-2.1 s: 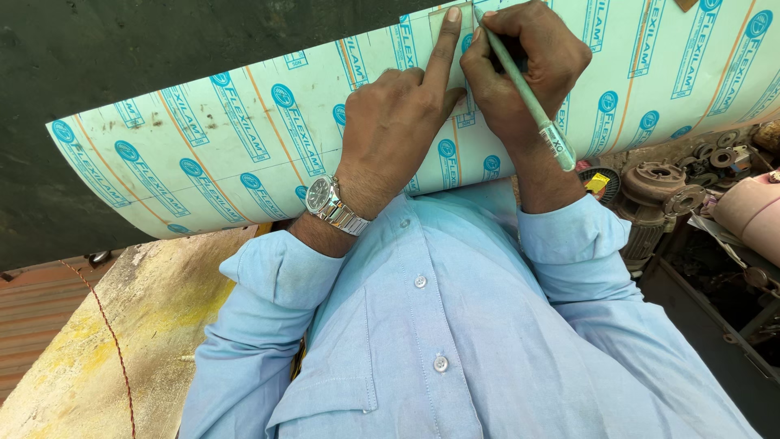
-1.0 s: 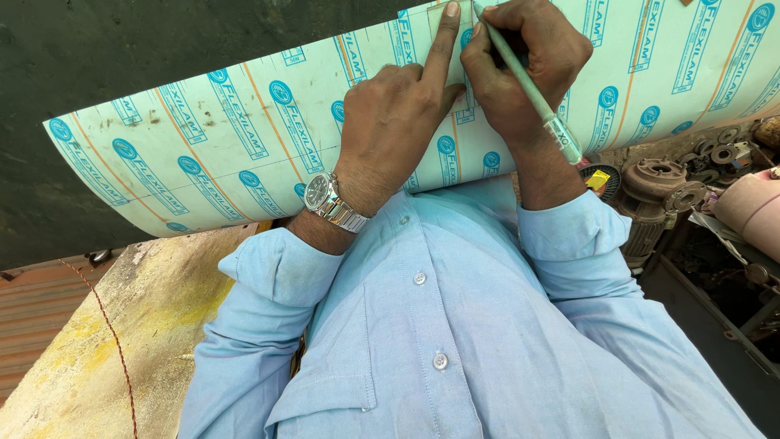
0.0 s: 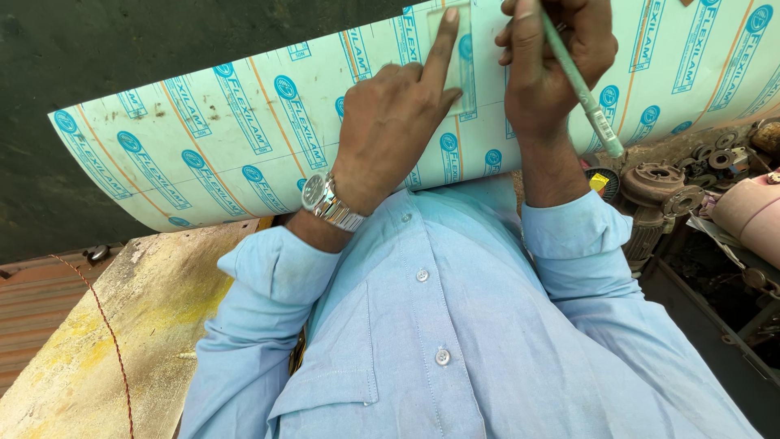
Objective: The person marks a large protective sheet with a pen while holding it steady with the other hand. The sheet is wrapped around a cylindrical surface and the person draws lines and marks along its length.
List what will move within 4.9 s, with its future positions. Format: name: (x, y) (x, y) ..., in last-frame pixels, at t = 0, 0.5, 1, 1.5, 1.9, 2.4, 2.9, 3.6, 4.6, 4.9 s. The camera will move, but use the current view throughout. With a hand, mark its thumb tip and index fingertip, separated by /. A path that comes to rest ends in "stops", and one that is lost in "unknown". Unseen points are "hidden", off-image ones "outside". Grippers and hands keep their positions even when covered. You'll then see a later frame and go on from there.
light green pen: (575, 76) (572, 98) (505, 98) (489, 92) (477, 92) (469, 93) (452, 100) (424, 115) (389, 116) (385, 121)
clear rectangular glass template: (453, 62) (343, 117) (338, 121) (344, 124) (343, 119) (334, 129) (300, 139) (317, 129) (313, 139) (298, 148)
left hand: (459, 95)/(450, 13) (344, 139)/(338, 82) (335, 146)/(329, 94) (357, 135)/(389, 85) (361, 131)/(395, 83) (346, 157)/(355, 121) (335, 179)/(327, 137) (368, 198)/(359, 135) (347, 194)/(348, 141) (330, 198)/(335, 153)
right hand: (528, 8)/(533, 1) (546, 31)/(559, 19) (477, 58)/(485, 42) (477, 65)/(469, 42) (461, 77)/(449, 62) (470, 81)/(455, 73) (455, 84)/(436, 80) (429, 100)/(409, 90) (383, 113)/(366, 95) (380, 112)/(358, 99)

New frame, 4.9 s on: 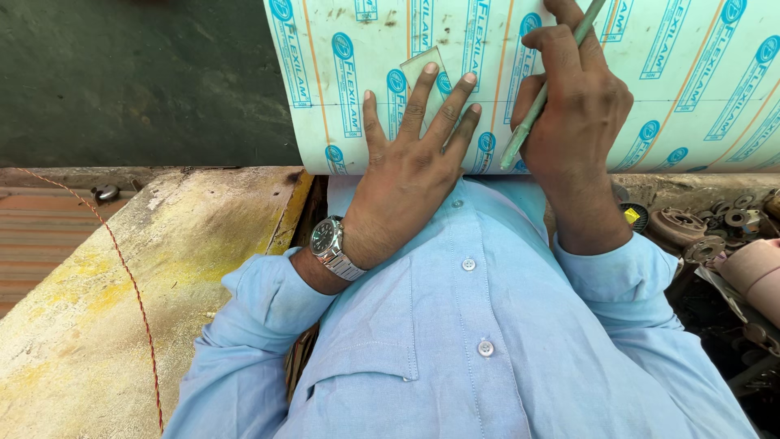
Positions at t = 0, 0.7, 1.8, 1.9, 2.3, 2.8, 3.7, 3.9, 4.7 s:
light green pen: (552, 83) (520, 80) (459, 63) (454, 63) (443, 72) (419, 58) (329, 60) (336, 63) (701, 109)
left hand: (452, 156)/(475, 110) (453, 154)/(475, 111) (451, 166)/(455, 134) (452, 165)/(461, 123) (456, 171)/(470, 115) (455, 170)/(466, 137) (464, 171)/(470, 127) (462, 180)/(471, 151) (468, 164)/(474, 120)
right hand: (545, 74)/(536, 54) (493, 68)/(491, 52) (443, 66)/(434, 59) (432, 68)/(428, 59) (422, 77)/(420, 65) (412, 74)/(408, 64) (335, 84)/(301, 65) (347, 78)/(317, 51) (670, 89)/(675, 81)

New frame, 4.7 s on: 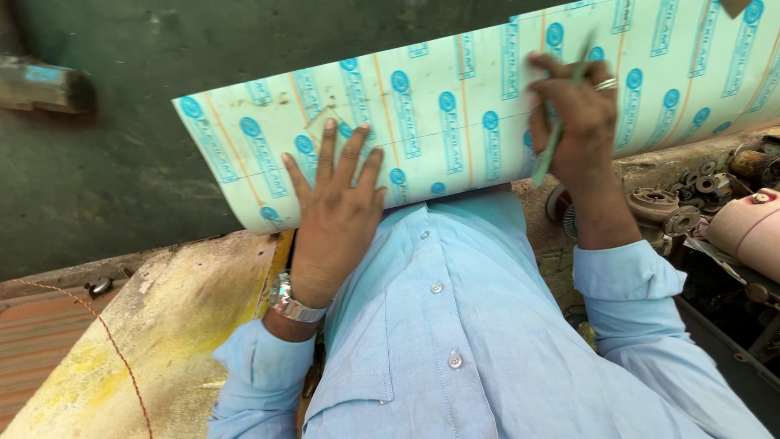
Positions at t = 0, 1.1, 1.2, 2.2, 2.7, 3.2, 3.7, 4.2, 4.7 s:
light green pen: (564, 107) (588, 102) (587, 104) (550, 106) stops
clear rectangular glass template: (340, 146) (457, 117) (454, 119) (491, 80) stops
left hand: (383, 191)/(379, 153) (457, 132)/(464, 98) (449, 133)/(456, 100) (470, 108)/(485, 65) (482, 108)/(486, 67) (482, 107)/(490, 69) (483, 108)/(491, 71) (483, 106)/(493, 62) (481, 106)/(494, 60)
right hand: (537, 96)/(536, 89) (555, 91)/(556, 86) (553, 93)/(555, 88) (504, 100)/(513, 96) stops

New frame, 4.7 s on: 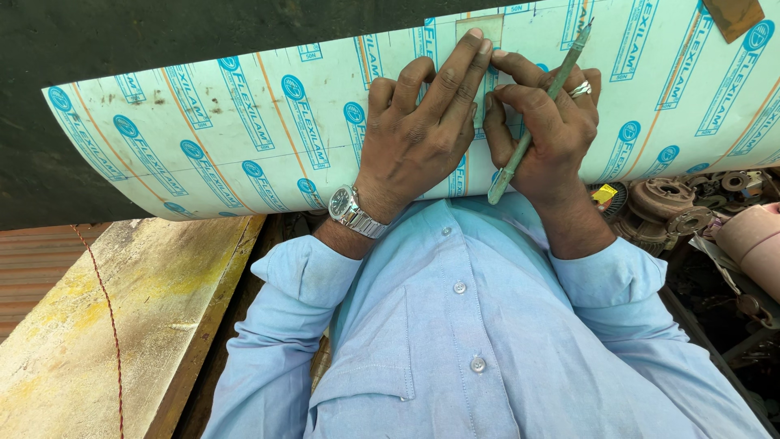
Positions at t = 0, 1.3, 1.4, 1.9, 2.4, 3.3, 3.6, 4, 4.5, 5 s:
light green pen: (541, 112) (568, 109) (568, 109) (569, 107) (567, 108) (567, 108) (568, 109) (568, 109) (569, 111) (697, 101)
clear rectangular glass template: (477, 71) (496, 72) (495, 71) (496, 69) (495, 70) (495, 70) (497, 71) (496, 70) (498, 72) (499, 60)
left hand: (461, 102)/(475, 51) (479, 99)/(494, 49) (476, 100)/(493, 50) (478, 101)/(493, 50) (478, 101)/(493, 49) (483, 104)/(495, 51) (483, 103)/(494, 52) (486, 102)/(494, 50) (500, 88)/(513, 27) (499, 92)/(501, 26)
right hand: (489, 97)/(499, 99) (508, 93)/(523, 90) (508, 92)/(523, 91) (508, 91)/(525, 90) (506, 93)/(523, 89) (506, 91)/(523, 90) (509, 92)/(525, 91) (506, 91)/(523, 90) (510, 92)/(524, 91) (651, 60)/(673, 49)

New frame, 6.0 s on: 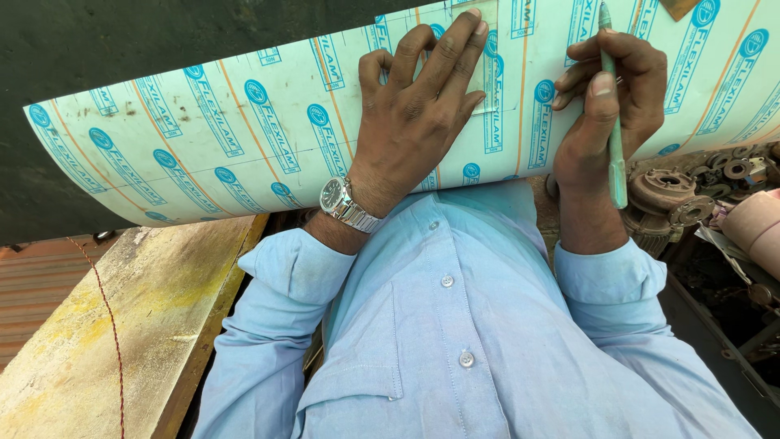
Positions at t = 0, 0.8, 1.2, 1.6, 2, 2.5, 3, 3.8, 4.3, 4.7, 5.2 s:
light green pen: (612, 104) (578, 116) (528, 103) (527, 105) (529, 105) (530, 103) (529, 102) (563, 121) (541, 109) stops
clear rectangular glass template: (474, 57) (480, 62) (484, 62) (484, 63) (485, 63) (485, 63) (486, 62) (487, 62) (492, 63) stops
left hand: (491, 79)/outside (479, 100)/(480, 44) (480, 101)/(481, 45) (480, 100)/(481, 45) (480, 98)/(483, 45) (480, 98)/(484, 45) (480, 98)/(485, 45) (483, 97)/(485, 40) (488, 96)/(491, 38) (492, 97)/(491, 46) (491, 97)/(494, 44)
right hand: (608, 79)/(607, 39) (557, 69)/(562, 54) (497, 74)/(509, 48) (497, 75)/(510, 50) (497, 76)/(511, 51) (498, 75)/(513, 50) (499, 73)/(513, 50) (545, 62)/(570, 35) (517, 55)/(518, 35) (508, 59)/(514, 40) (516, 59)/(519, 34)

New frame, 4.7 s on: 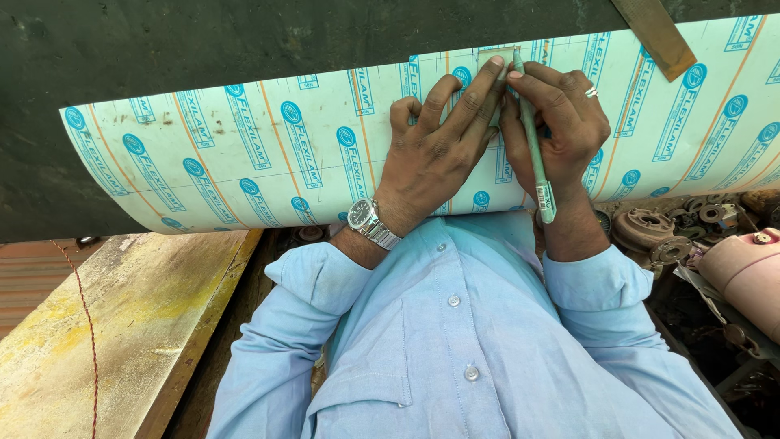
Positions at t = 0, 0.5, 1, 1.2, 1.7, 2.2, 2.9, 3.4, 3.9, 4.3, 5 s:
light green pen: (531, 134) (536, 138) (544, 145) (548, 144) (549, 145) (549, 145) (571, 161) (569, 148) (567, 145) stops
left hand: (493, 126)/(494, 80) (492, 125)/(497, 79) (500, 135)/(505, 86) (502, 138)/(504, 90) (504, 140)/(506, 92) (505, 137)/(508, 87) (503, 135)/(510, 80) unknown
right hand: (509, 93)/(515, 77) (516, 93)/(520, 73) (518, 97)/(524, 78) (522, 97)/(528, 78) (523, 99)/(530, 78) (522, 99)/(530, 77) (549, 101)/(557, 89) (544, 88)/(550, 78) (541, 83)/(552, 79) stops

